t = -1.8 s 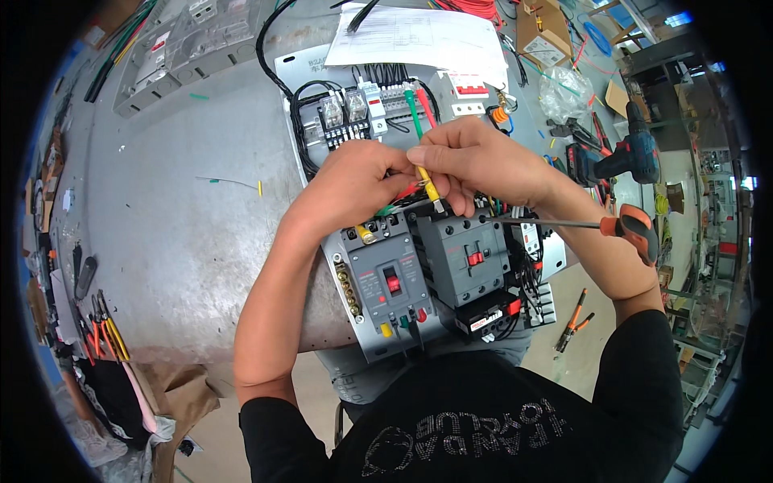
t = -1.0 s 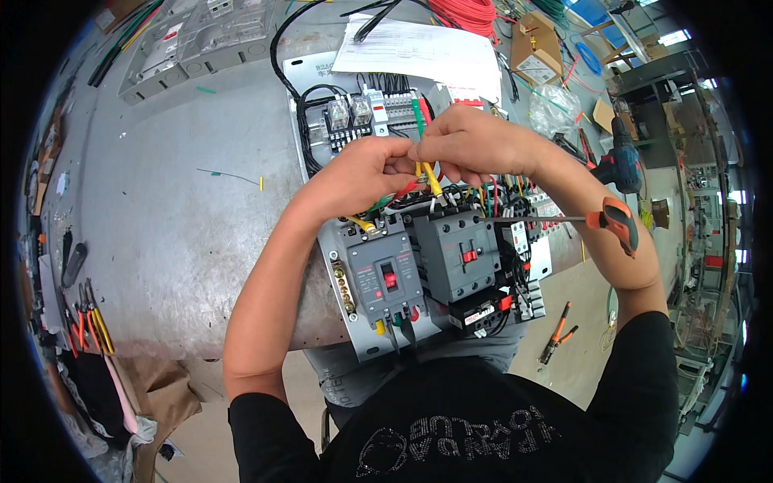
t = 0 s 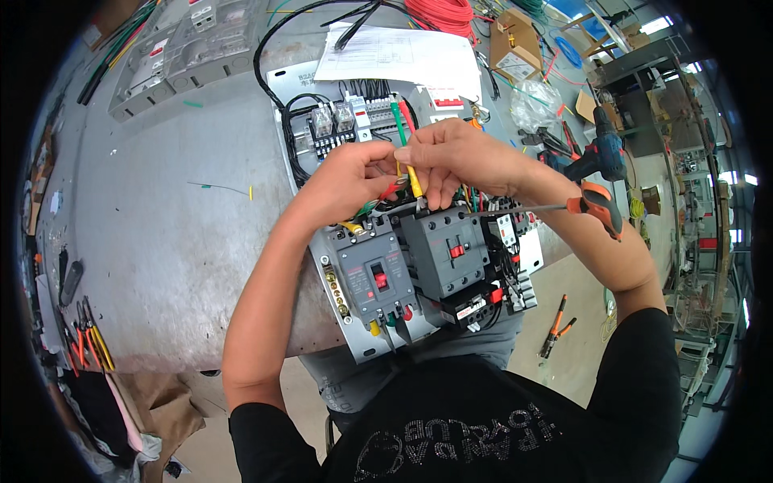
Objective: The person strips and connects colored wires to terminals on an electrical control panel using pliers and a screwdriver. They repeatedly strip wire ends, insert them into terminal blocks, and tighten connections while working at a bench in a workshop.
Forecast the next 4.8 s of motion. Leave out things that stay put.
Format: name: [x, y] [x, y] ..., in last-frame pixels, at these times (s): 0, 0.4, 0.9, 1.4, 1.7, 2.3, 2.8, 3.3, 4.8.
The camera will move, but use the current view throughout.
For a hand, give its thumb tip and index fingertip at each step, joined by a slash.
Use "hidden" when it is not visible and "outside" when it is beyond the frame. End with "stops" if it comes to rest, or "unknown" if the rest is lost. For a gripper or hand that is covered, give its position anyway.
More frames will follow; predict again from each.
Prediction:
yellow wire with sleeved terminal: [412, 175] [409, 171] [399, 167] [406, 169] [402, 168] [398, 164] [401, 164] [397, 165] [397, 172]
green wire with sleeved terminal: [400, 126] [400, 126] [397, 136] [398, 134] [405, 134] [404, 127] [416, 132] [426, 137] [423, 171]
left hand: [388, 184]/[401, 176] [402, 176]/[398, 185] [387, 189]/[402, 181] [413, 175]/[400, 190] [415, 169]/[402, 188] [409, 158]/[403, 175] [410, 156]/[406, 171] [409, 159]/[406, 172] [412, 170]/[408, 170]
right hand: [402, 154]/[413, 175] [413, 170]/[417, 176] [400, 151]/[386, 100] [399, 149]/[383, 96] [405, 153]/[387, 97] [407, 139]/[395, 98] [425, 147]/[421, 126] [432, 122]/[444, 143] [427, 143]/[433, 148]

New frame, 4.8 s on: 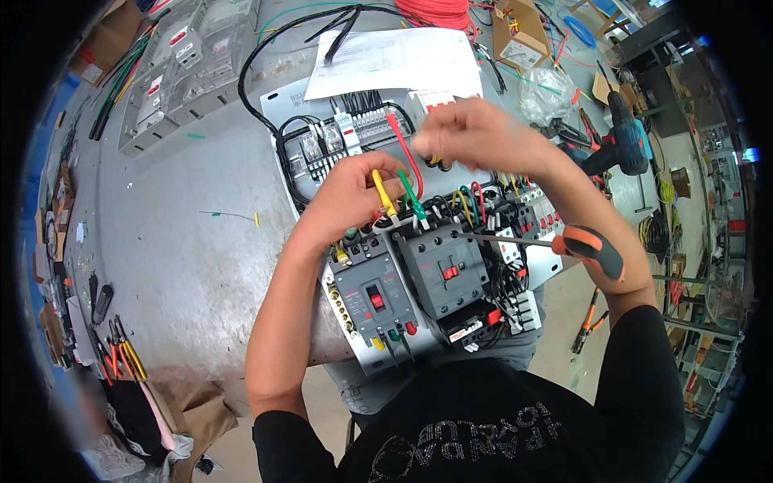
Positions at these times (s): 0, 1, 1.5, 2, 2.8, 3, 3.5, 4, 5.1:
red wire with sleeved terminal: [407, 152] [400, 155] [400, 155] [403, 158] [404, 164] [396, 159] [399, 167] [431, 155] [428, 160]
left hand: [409, 183]/[407, 183] [374, 148]/[384, 133] [395, 119]/[398, 128] [407, 134]/[400, 128] [405, 152]/[400, 141] [405, 123]/[376, 155] [398, 158]/[395, 152] [427, 155]/[425, 157] [424, 169]/[433, 167]
right hand: [417, 157]/[427, 159] [409, 170]/[410, 167] [403, 177]/[412, 187] [398, 171]/[409, 181] [392, 168]/[401, 178] [388, 170]/[390, 178] [410, 170]/[406, 156] [455, 164]/[465, 158] [442, 158]/[460, 178]

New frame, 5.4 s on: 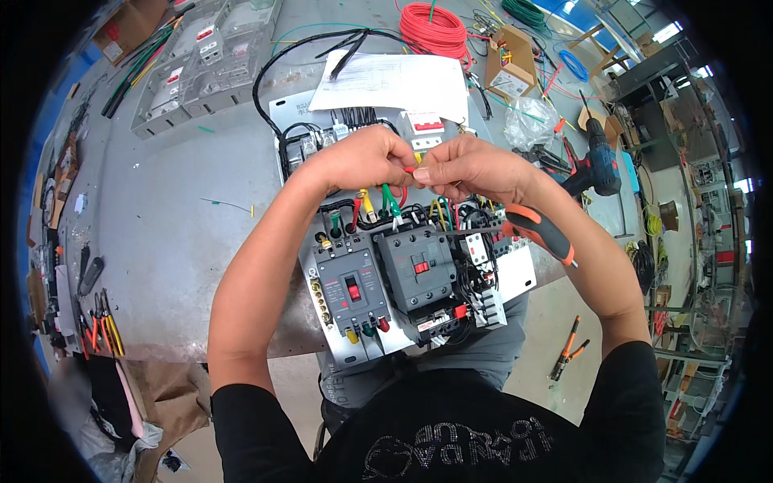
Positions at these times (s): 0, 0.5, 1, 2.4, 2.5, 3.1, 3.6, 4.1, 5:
red wire with sleeved terminal: [411, 170] [408, 183] [411, 199] [416, 221] [415, 220] [415, 207] [415, 197] [414, 193] [404, 184]
orange and black screwdriver: [519, 225] [519, 225] [519, 225] [552, 283] [555, 292] [569, 305] [470, 237] stops
left hand: [409, 182]/[411, 184] [397, 183]/[407, 186] [414, 186]/[414, 193] [405, 209]/[407, 213] [407, 207]/[408, 210] [422, 211]/[421, 213] [408, 198]/[422, 191] [397, 187]/[400, 187] [388, 178]/[389, 180]
right hand: [416, 174]/[436, 187] [408, 210]/[426, 212] [409, 212]/[420, 214] [567, 304]/[533, 277] [571, 311]/[537, 282] [579, 307]/[535, 274] [611, 260]/[510, 226] [420, 198]/[417, 194] [398, 212]/[394, 210]

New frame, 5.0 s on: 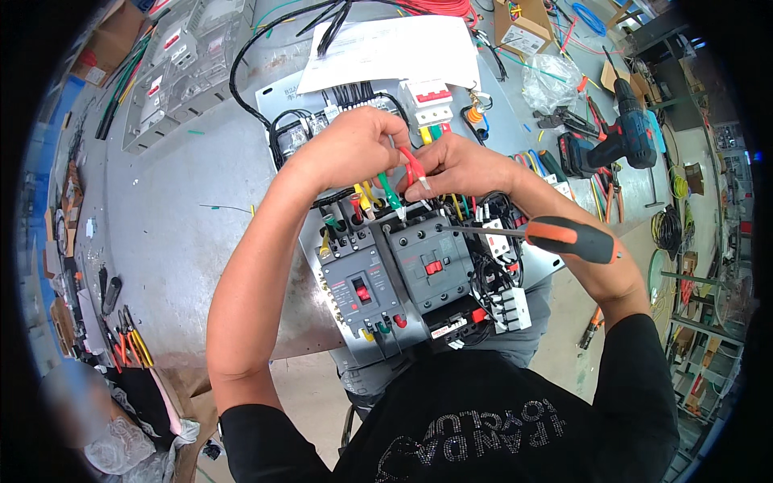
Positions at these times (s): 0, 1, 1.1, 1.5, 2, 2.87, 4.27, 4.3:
left hand: [392, 157]/[395, 159] [404, 142]/[378, 161] [407, 139]/[389, 157] [400, 156]/[408, 159] [402, 169]/[407, 181] [397, 196]/[414, 196] [387, 184]/[414, 189] [388, 184]/[415, 189]
right hand: [408, 195]/[405, 190] [401, 192]/[408, 193] [401, 189]/[409, 188] [402, 164]/[414, 182] [406, 148]/[404, 153] [411, 171]/[394, 164] [415, 171]/[410, 156] [416, 173]/[407, 157]

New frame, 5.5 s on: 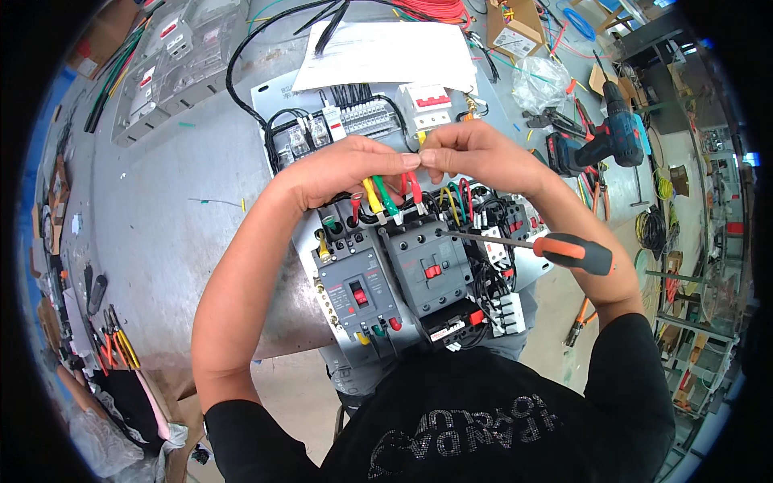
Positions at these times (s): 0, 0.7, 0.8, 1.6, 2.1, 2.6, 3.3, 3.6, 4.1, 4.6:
left hand: [412, 158]/[410, 182] [413, 155]/[405, 180] [412, 155]/[404, 179] [410, 166]/[409, 182] [405, 162]/[413, 168] [403, 169]/[412, 169] [414, 167]/[415, 173] [408, 168]/[412, 166] [408, 172]/[405, 183] [411, 174]/[408, 183]
right hand: [424, 162]/[420, 170] [414, 197]/[429, 188] [413, 195]/[428, 186] [401, 184]/[437, 198] [405, 183]/[431, 200] [402, 193]/[442, 206] [406, 185]/[436, 210] [403, 187]/[441, 211] [403, 187]/[444, 210] [408, 192]/[440, 211]

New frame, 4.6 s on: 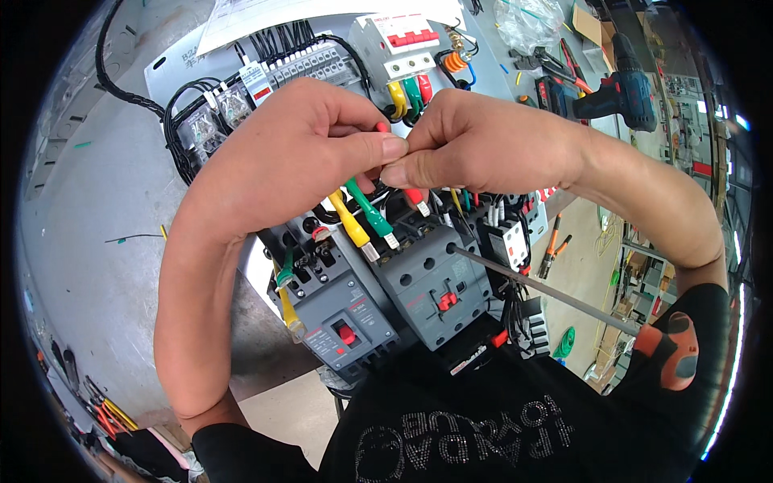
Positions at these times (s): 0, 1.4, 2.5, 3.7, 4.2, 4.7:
red wire with sleeved terminal: [400, 176] [409, 197] [353, 164] [357, 162] [357, 158] [366, 157]
orange and black screwdriver: [647, 339] [617, 327] [605, 288] [603, 337] [637, 273] [640, 271]
left hand: [390, 151]/[383, 161] [403, 183]/[394, 170] [372, 151]/[368, 148] [371, 151]/[365, 148] [372, 148]/[365, 143] [380, 145]/[369, 141]
right hand: [390, 181]/[436, 201] [622, 432]/[644, 313] [655, 282]/[550, 250] [629, 347]/[582, 302] [630, 317]/[621, 179] [630, 315]/[644, 179]

